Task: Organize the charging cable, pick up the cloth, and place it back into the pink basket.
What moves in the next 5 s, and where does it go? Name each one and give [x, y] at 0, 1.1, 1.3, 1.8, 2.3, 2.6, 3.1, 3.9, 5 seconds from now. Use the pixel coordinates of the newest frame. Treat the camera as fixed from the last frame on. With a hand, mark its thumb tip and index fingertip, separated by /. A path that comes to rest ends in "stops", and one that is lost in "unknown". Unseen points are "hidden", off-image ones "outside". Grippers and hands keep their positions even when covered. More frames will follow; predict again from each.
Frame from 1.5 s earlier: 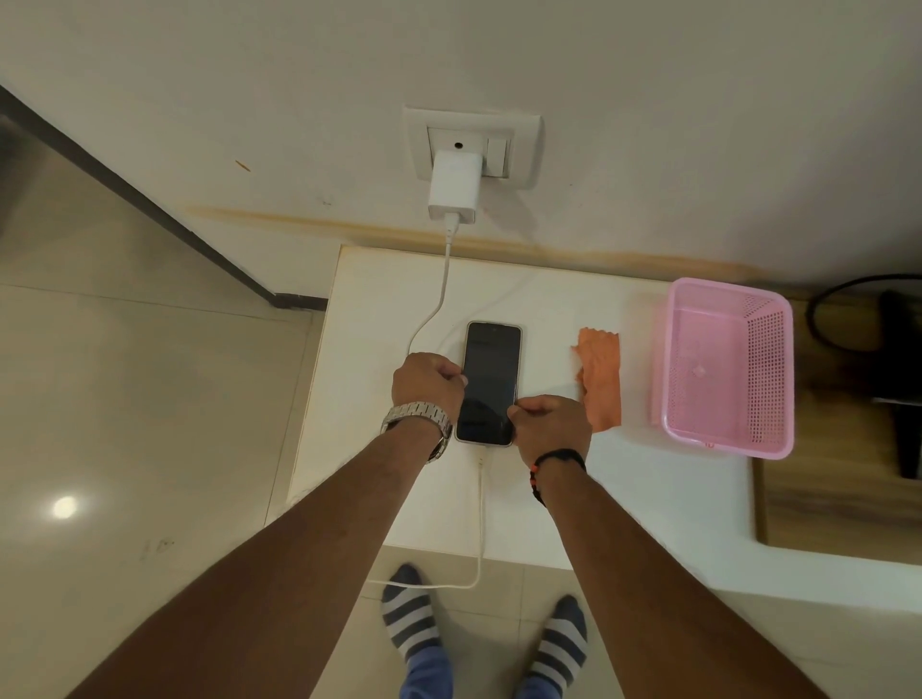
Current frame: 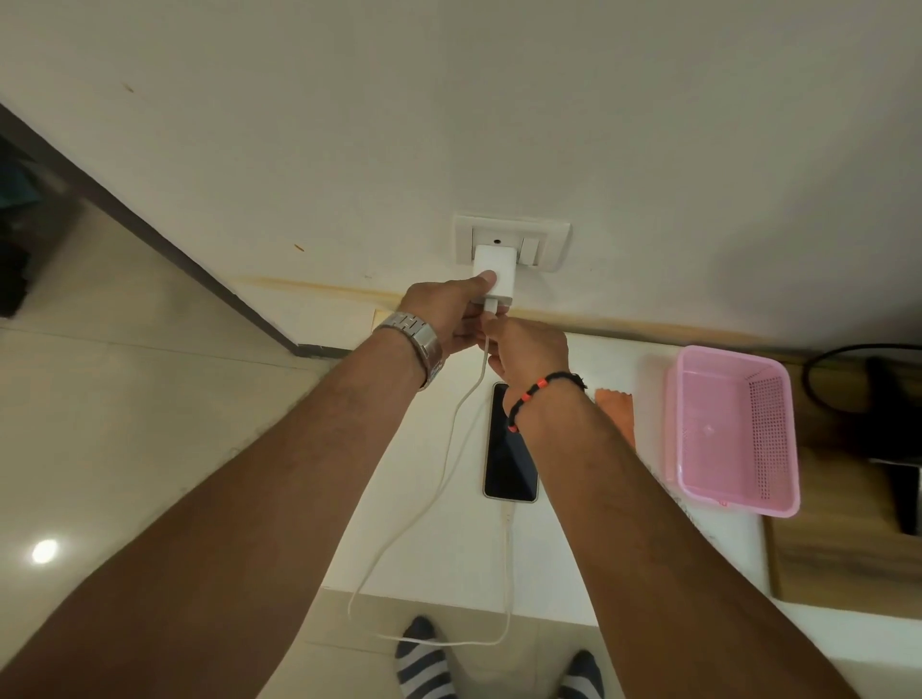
left hand: [496, 281]/[495, 302] [437, 496]/[432, 485] [451, 497]/[435, 487] [444, 420]/[435, 408] [449, 286]/[472, 287] [447, 276]/[473, 278] [426, 306]/[459, 310] [418, 352]/[447, 353] [431, 395]/[442, 393]
right hand: [481, 324]/[481, 336] [478, 453]/[478, 461] [462, 455]/[462, 453] [530, 358]/[514, 360] [559, 280]/[533, 282] [552, 264]/[538, 271] [580, 324]/[557, 325] [621, 389]/[599, 389] [604, 395]/[585, 396]

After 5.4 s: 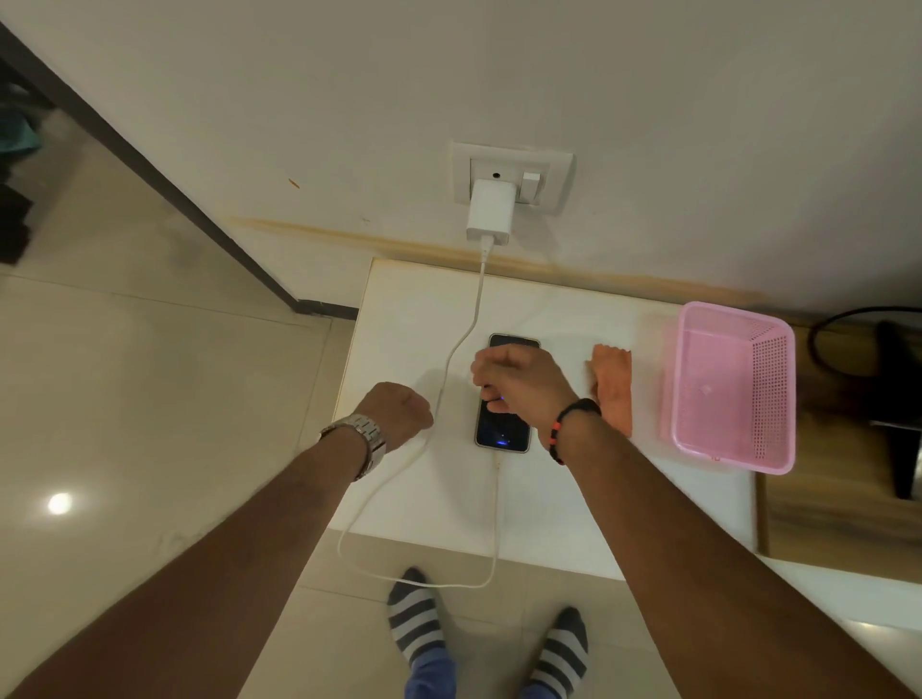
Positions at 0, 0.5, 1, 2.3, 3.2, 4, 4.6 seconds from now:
white charging cable: [429, 435] [415, 441] [341, 324] [320, 322] [333, 347] stops
black smartphone: [506, 404] [506, 404] [506, 404] [506, 404] [501, 372] [495, 374] [492, 374]
left hand: [428, 417]/[429, 412] [426, 447]/[422, 454] [409, 273]/[409, 278] [369, 250]/[372, 259] [458, 380]/[466, 377] [456, 391]/[460, 390] [450, 380]/[451, 381]
right hand: [477, 367]/[476, 360] [453, 351]/[448, 356] [478, 312]/[489, 300] [458, 274]/[453, 275] [540, 356]/[558, 340] [529, 371]/[526, 354] [530, 376]/[530, 354]

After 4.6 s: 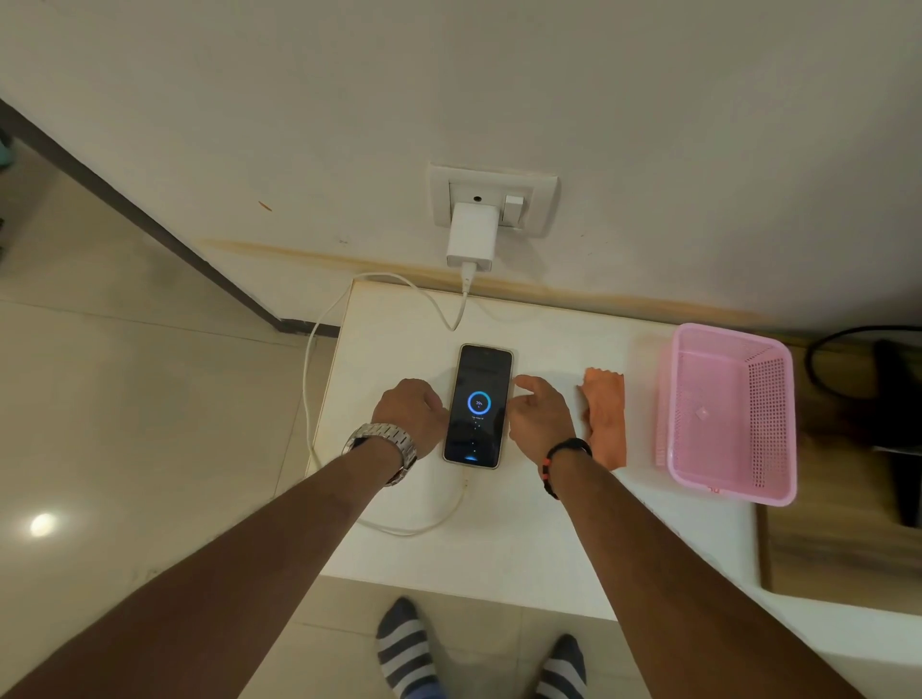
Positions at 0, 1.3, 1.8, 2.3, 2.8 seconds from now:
white charging cable: [304, 382] [309, 404] [308, 403] [313, 396] [313, 396]
left hand: [435, 409]/[437, 409] [457, 515]/[449, 514] [465, 515]/[447, 511] [565, 426]/[570, 421] [595, 390]/[591, 357]
right hand: [520, 403]/[519, 378] [517, 432]/[518, 405] [521, 439]/[524, 407] [625, 452]/[617, 435] [599, 470]/[631, 437]

